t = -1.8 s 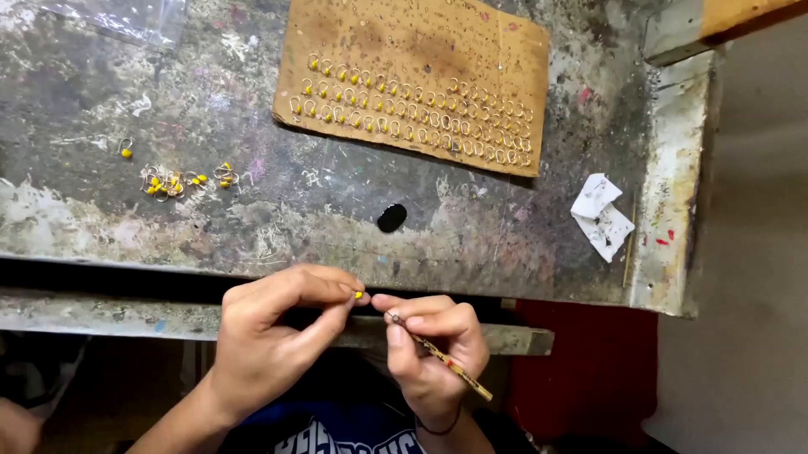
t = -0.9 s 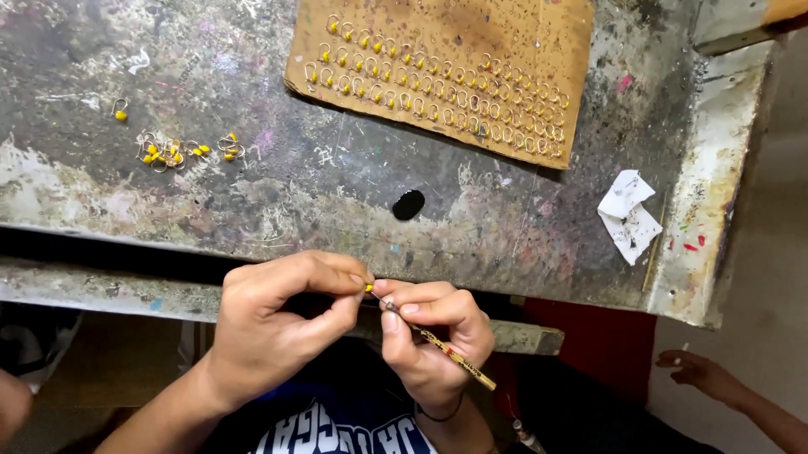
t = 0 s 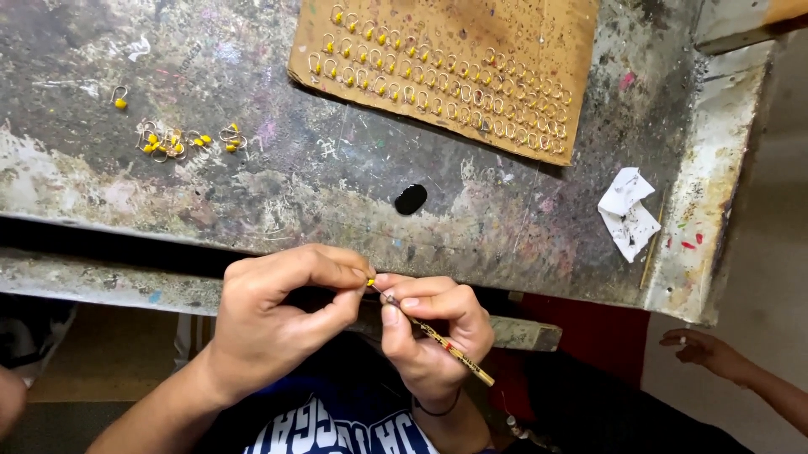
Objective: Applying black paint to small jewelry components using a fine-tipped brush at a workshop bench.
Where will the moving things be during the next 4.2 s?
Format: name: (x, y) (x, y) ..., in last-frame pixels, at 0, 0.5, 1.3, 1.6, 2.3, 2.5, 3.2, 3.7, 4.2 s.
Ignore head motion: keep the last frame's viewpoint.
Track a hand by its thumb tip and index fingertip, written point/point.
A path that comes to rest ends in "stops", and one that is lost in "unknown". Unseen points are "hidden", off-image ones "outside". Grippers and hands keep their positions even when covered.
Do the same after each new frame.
fine-tipped paintbrush: (436, 337) (434, 337) (441, 334) (439, 334) (442, 334) (448, 338) (637, 270) (612, 335) (516, 292)
yellow bead earring: (370, 281) (370, 282) (369, 283) (368, 283) (365, 286) (358, 288) (354, 279) stops
left hand: (358, 283)/(354, 288) (357, 280)/(356, 289) (355, 286)/(357, 289) (353, 285)/(356, 289) (349, 284)/(354, 287) (341, 287)/(348, 294) (340, 281)/(341, 289) stops
right hand: (388, 302)/(410, 313) (386, 303)/(408, 314) (391, 302)/(413, 311) (388, 302)/(411, 311) (392, 304)/(413, 311) (403, 309)/(422, 310) (615, 219)/(631, 225) (579, 288)/(589, 299) (476, 251)/(478, 252)

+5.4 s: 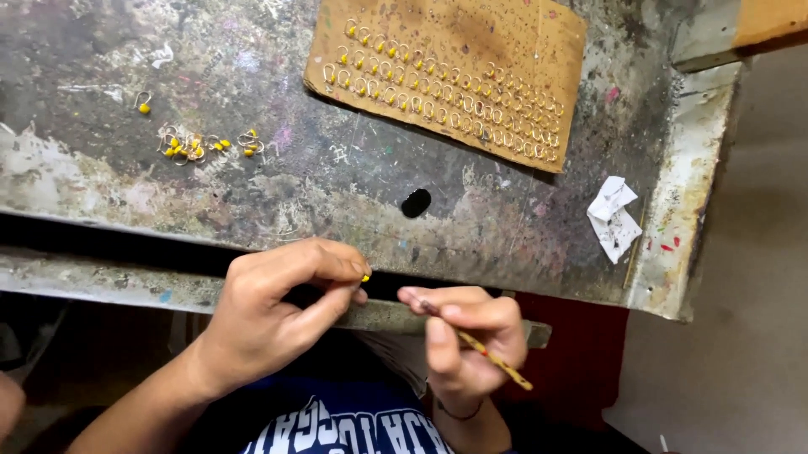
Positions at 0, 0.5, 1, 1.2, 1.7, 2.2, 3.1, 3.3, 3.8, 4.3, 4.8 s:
fine-tipped paintbrush: (470, 340) (437, 324) (436, 323) (436, 323) (436, 322) (435, 322) (513, 268) (496, 247) (495, 245) (438, 339) (436, 325)
right hand: (434, 319)/(452, 316) (393, 298)/(416, 308) (391, 297)/(414, 307) (391, 297)/(414, 307) (391, 296)/(414, 305) (391, 296)/(414, 305) (479, 237)/(490, 234) (463, 222)/(469, 226) (461, 220)/(467, 223) (395, 316)/(423, 320) (393, 305)/(419, 310)

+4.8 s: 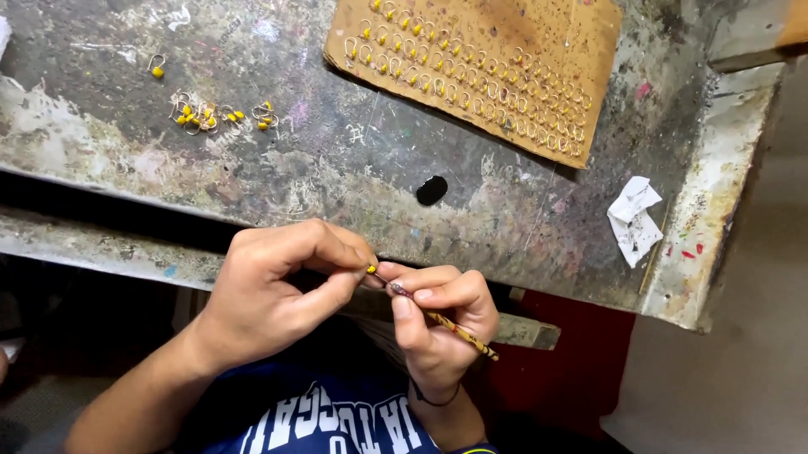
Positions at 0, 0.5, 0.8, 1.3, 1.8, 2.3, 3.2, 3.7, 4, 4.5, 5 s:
fine-tipped paintbrush: (441, 319) (439, 317) (439, 318) (438, 318) (440, 320) (439, 319) (438, 321) (641, 312) (644, 286) (603, 335) (601, 327)
yellow bead earring: (371, 269) (371, 268) (371, 268) (370, 268) (371, 269) (371, 268) (368, 270) (371, 271) (374, 270) (419, 244) (512, 37)
left hand: (358, 268)/(354, 273) (358, 269)/(355, 271) (358, 269)/(355, 270) (355, 268)/(354, 270) (357, 269)/(353, 270) (357, 268)/(356, 270) (354, 271)/(353, 272) (359, 278)/(352, 282) (367, 281)/(359, 289) (410, 245)/(412, 250) (502, 26)/(500, 40)
right hand: (397, 295)/(424, 302) (396, 292)/(422, 301) (396, 292)/(422, 301) (395, 293)/(422, 302) (398, 297)/(423, 302) (397, 295)/(421, 303) (396, 295)/(421, 303) (633, 254)/(644, 272) (634, 245)/(650, 255) (593, 292)/(605, 300) (583, 291)/(594, 297)

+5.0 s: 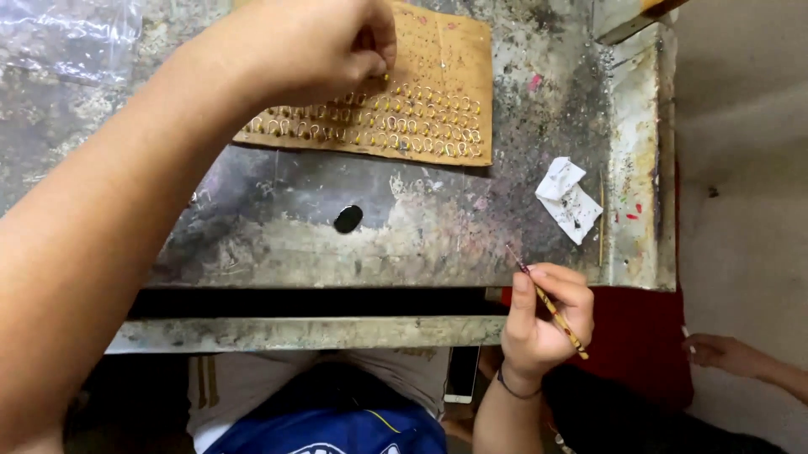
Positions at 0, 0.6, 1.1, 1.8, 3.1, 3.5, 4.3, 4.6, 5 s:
fine-tipped paintbrush: (550, 306) (548, 308) (568, 316) (556, 315) (561, 312) (567, 311) (425, 249) (422, 244) (432, 250)
yellow bead earring: hidden hidden hidden hidden (202, 209) (200, 207) (286, 284) (314, 308) (324, 304)
left hand: (371, 71)/(378, 81) (389, 77)/(386, 83) unknown
right hand: (525, 276)/(538, 280) (523, 276)/(537, 278) (546, 285)/(562, 290) (533, 281)/(552, 288) (537, 283)/(557, 288) (536, 278)/(553, 285) (396, 232)/(392, 236) (394, 231)/(392, 234) (403, 236)/(400, 238)

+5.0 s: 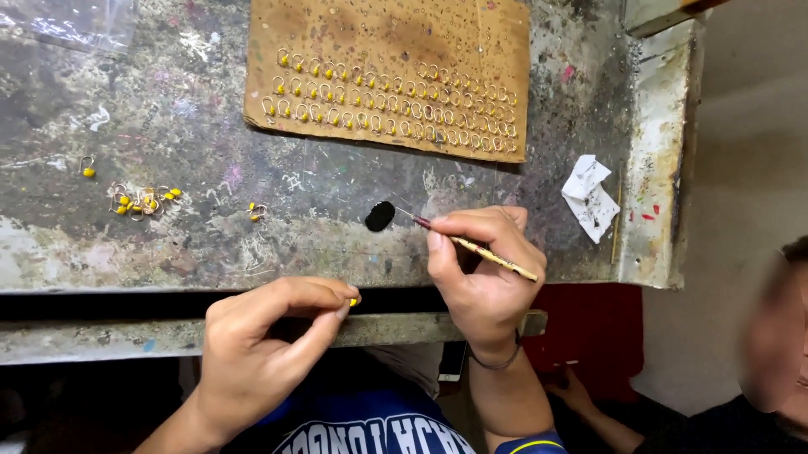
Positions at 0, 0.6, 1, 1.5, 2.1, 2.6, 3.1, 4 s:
fine-tipped paintbrush: (470, 246) (423, 345) (420, 344) (417, 343) stops
left hand: (340, 304)/(343, 310) (339, 301)/(333, 314) (339, 303)/(333, 313) (337, 303)/(332, 312) stops
right hand: (437, 231)/(436, 233) (378, 321)/(400, 326) (374, 323)/(396, 327) (372, 320)/(391, 326) stops

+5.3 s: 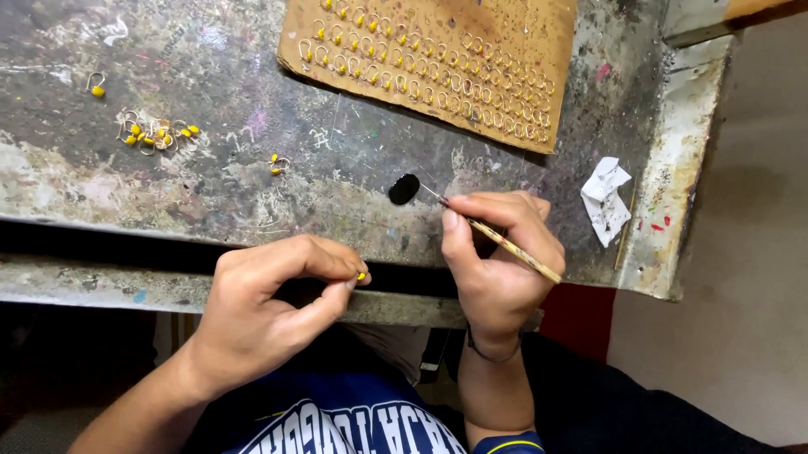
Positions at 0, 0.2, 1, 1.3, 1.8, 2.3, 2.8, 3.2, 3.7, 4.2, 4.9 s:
fine-tipped paintbrush: (492, 236) (491, 334) (439, 318) (438, 318) (437, 319) (436, 320) (520, 266) (486, 234) (504, 252) (436, 327) (433, 323)
right hand: (453, 210)/(456, 212) (447, 300)/(463, 300) (387, 297)/(408, 301) (387, 297)/(407, 300) (387, 296)/(408, 300) (387, 295)/(407, 300) (474, 233)/(477, 233) (445, 203)/(444, 207) (463, 226)/(467, 225) (390, 304)/(411, 308) (385, 300)/(404, 305)

